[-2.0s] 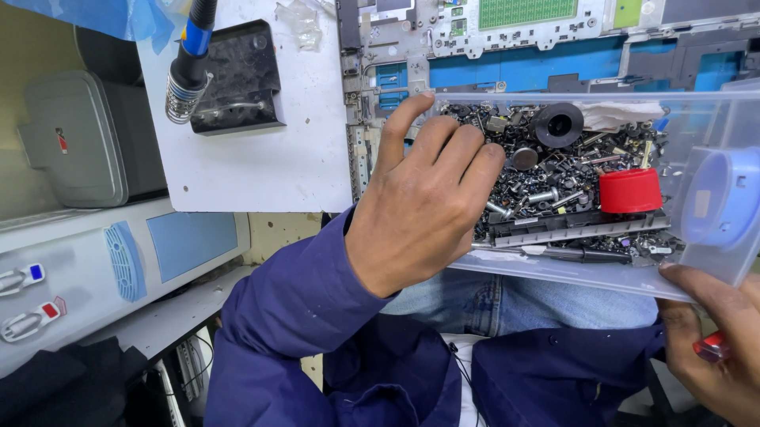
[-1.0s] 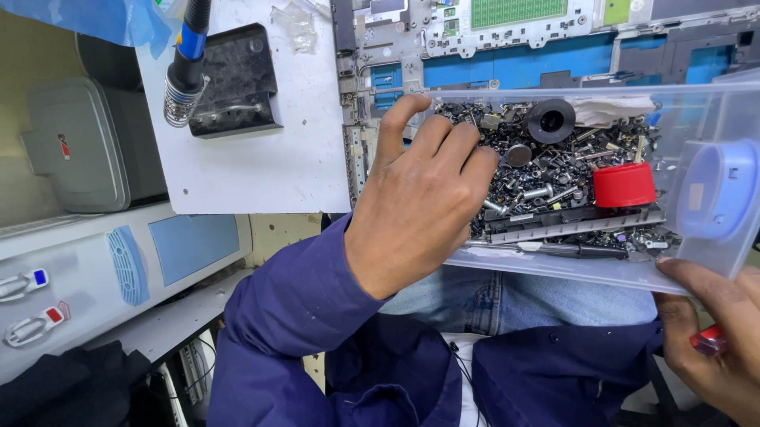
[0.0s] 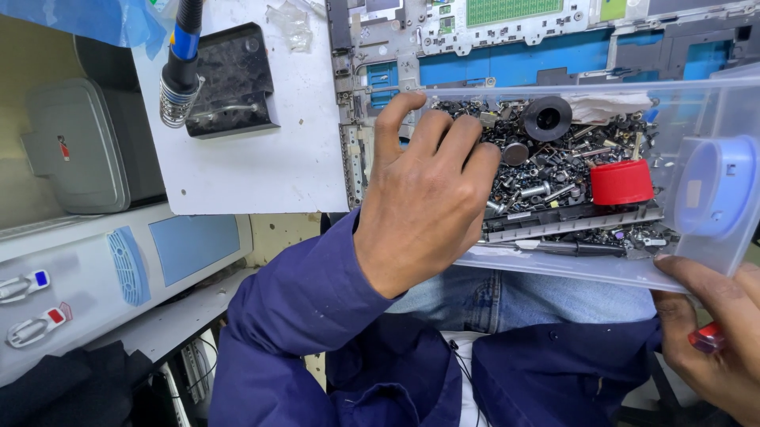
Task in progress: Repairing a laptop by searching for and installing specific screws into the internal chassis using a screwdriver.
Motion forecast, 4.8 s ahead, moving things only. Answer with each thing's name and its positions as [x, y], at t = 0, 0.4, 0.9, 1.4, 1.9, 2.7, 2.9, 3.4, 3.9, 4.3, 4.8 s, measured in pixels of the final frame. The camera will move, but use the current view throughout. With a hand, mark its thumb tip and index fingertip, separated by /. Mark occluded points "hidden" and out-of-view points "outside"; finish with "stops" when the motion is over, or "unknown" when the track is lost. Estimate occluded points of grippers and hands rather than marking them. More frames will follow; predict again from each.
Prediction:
left hand: [459, 163]/[472, 172] [451, 158]/[476, 165] [451, 177]/[471, 177] [439, 138]/[471, 157] [455, 178]/[447, 193] [427, 189]/[430, 213] [428, 191]/[426, 217] [410, 174]/[429, 210] [422, 173]/[429, 217] [420, 175]/[433, 216] [411, 184]/[431, 217]

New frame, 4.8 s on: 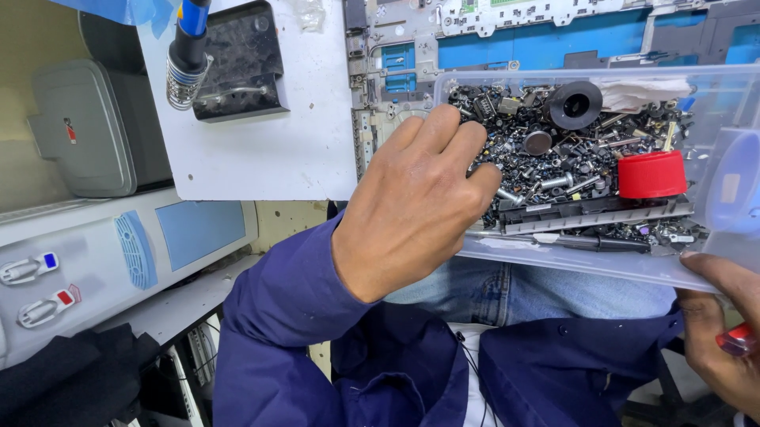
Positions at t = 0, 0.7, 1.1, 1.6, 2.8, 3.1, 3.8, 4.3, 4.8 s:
clear plastic box of screws: [607, 177] [607, 176] [606, 176] [601, 173] [587, 171] [590, 168] [591, 172] stops
long black plastic strip: [595, 212] [595, 212] [595, 212] [595, 212] [571, 144] [580, 139] [590, 156] stops
left hand: [426, 173]/[446, 207] [432, 161]/[446, 207] [439, 164]/[446, 209] [448, 175]/[459, 194] [597, 301]/[580, 168] [583, 264]/[571, 162] [553, 221]/[498, 208] [569, 266]/[495, 233] [571, 264]/[489, 238]
right hand: [688, 289]/[688, 255] [688, 289]/[689, 255] [689, 291]/[688, 256] [695, 290]/[691, 258] [694, 279]/[691, 264] [702, 280]/[693, 263] [684, 287]/[682, 264] [680, 288]/[679, 267] [676, 286]/[678, 266]

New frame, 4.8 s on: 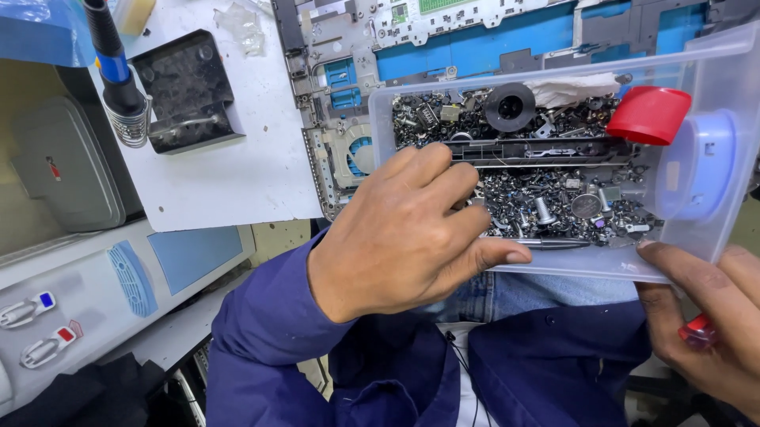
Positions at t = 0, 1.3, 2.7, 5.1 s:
left hand: [523, 265]/[442, 245] [453, 183]/[453, 195] [497, 274]/[486, 178] [502, 291]/[456, 218]
right hand: [645, 270]/[645, 250] [652, 277]/[651, 246] [758, 342]/[744, 323] unknown

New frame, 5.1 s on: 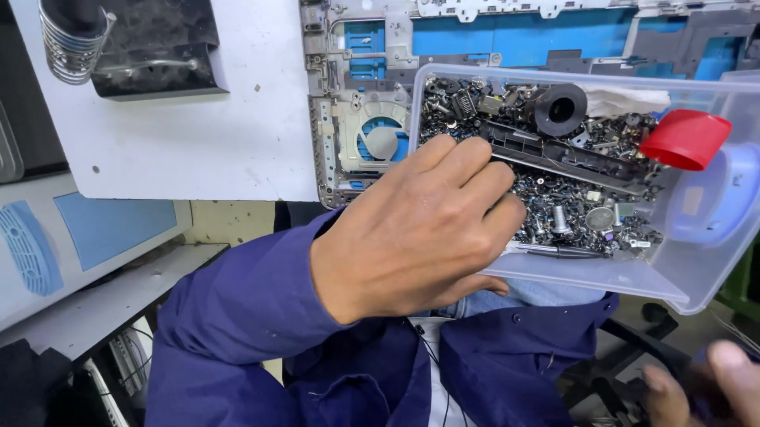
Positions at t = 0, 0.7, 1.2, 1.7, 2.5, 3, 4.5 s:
clear plastic box of screws: [588, 181] [566, 188] [551, 198] stops
left hand: [510, 292]/[480, 215] [512, 282]/[496, 196] [514, 221]/[524, 215] [522, 214]/[509, 221] [523, 210]/[504, 221] [492, 223]/[485, 234] [526, 214]/[498, 228]

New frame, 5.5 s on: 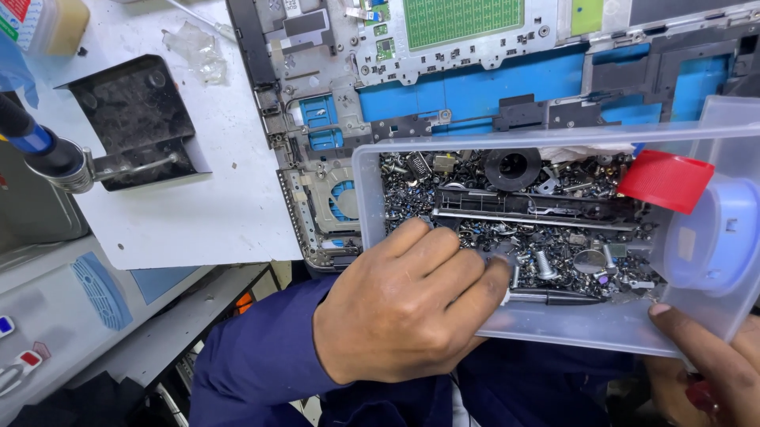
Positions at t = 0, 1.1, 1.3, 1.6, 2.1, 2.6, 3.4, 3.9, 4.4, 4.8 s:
clear plastic box of screws: [560, 235] [525, 236] [523, 252] [523, 252] [523, 252] [523, 252] [539, 221] [550, 206] [548, 201] [540, 203]
red-handled screwdriver: [707, 397] [611, 348] [679, 423] outside outside [755, 401] [689, 379] [688, 360] [679, 347] [687, 354]
black tweezers: [546, 298] hidden hidden [586, 359] outside outside stops
left hand: [502, 284]/[488, 277] [520, 343]/[482, 297] outside/[498, 305] [522, 322]/[502, 292] [512, 316]/[520, 252] [506, 311]/[524, 261] [455, 282]/[527, 306] outside outside outside
right hand: [660, 344]/[657, 309] [577, 336]/[578, 324] [615, 383]/[631, 366] outside/[660, 389] outside [681, 349]/[735, 294] [640, 326]/[668, 296] [639, 316]/[680, 274] [635, 310]/[665, 285] [659, 316]/[678, 313]

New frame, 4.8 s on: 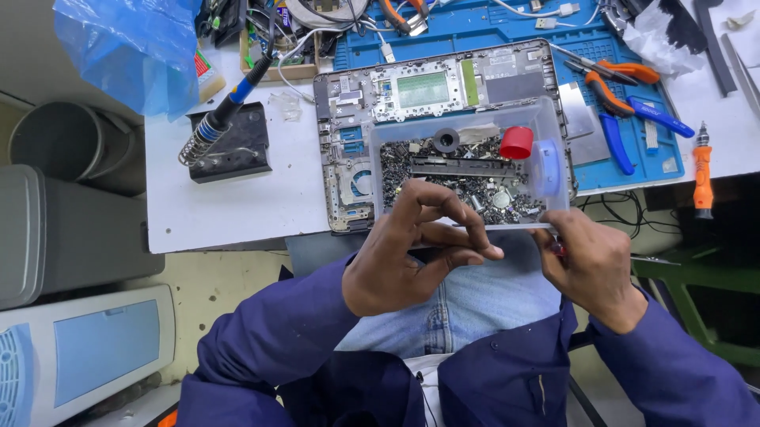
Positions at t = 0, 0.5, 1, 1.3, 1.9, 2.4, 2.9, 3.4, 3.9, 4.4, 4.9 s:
clear plastic box of screws: [468, 171] [466, 85] [453, 95] stops
red-handled screwdriver: [558, 248] [551, 165] [601, 267] [634, 314] [646, 279] [609, 235] [583, 220] [588, 219] [593, 226] [614, 221] outside
tiny screw: [484, 257] [505, 314] [506, 258] [575, 276] [583, 264] [575, 201] [555, 188] [555, 185] [550, 190] hidden hidden
left hand: [476, 256]/[458, 220] [492, 310]/[464, 263] [502, 268]/[486, 233] [573, 272]/[565, 258] [575, 238]/[573, 232] [546, 184]/[544, 183] [539, 179]/[536, 181] [536, 181]/[534, 185] [541, 191]/[540, 190] [545, 201]/[544, 192] [526, 207]/[551, 199]
right hand: [539, 230]/[545, 224] [522, 145]/[536, 143] [548, 230]/[553, 230] [575, 281]/[576, 275] [584, 261]/[590, 262] [583, 200]/[583, 199] [559, 190]/[556, 186] [562, 188]/[557, 182] [570, 201]/[553, 189] [573, 201]/[561, 189] [746, 295]/outside

